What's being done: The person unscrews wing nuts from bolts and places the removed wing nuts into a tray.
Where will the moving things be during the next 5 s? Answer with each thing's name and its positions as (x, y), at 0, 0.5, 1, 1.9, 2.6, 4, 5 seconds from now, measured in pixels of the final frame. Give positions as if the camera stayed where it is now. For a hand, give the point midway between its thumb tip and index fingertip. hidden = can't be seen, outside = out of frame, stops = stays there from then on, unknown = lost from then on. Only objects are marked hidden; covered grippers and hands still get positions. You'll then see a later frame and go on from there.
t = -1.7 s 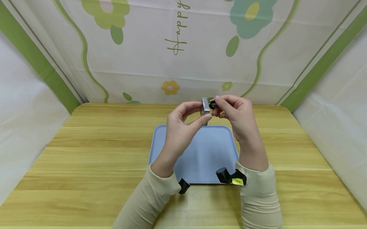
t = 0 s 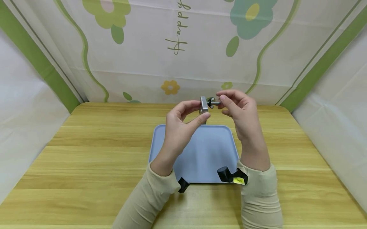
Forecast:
right hand: (219, 95) (218, 97) (217, 99) (212, 102) (220, 95) (215, 101) (214, 103)

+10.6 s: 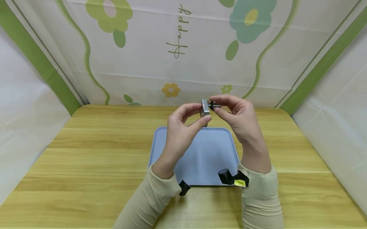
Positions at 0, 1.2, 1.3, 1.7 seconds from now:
right hand: (213, 104) (219, 99) (219, 99) unknown

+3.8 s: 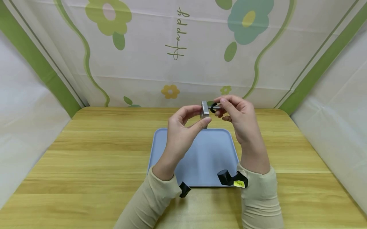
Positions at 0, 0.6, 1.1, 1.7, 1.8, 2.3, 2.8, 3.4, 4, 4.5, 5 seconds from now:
right hand: (218, 100) (216, 103) (215, 104) (213, 107) (212, 107) (213, 107) (222, 98) (217, 101) (214, 104) (213, 106) unknown

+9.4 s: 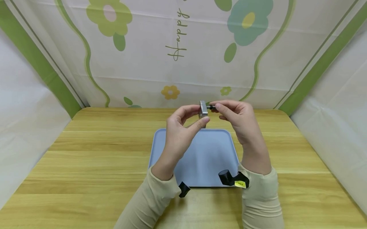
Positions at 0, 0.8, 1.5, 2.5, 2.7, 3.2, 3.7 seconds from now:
right hand: (214, 105) (212, 106) (220, 100) (217, 104) stops

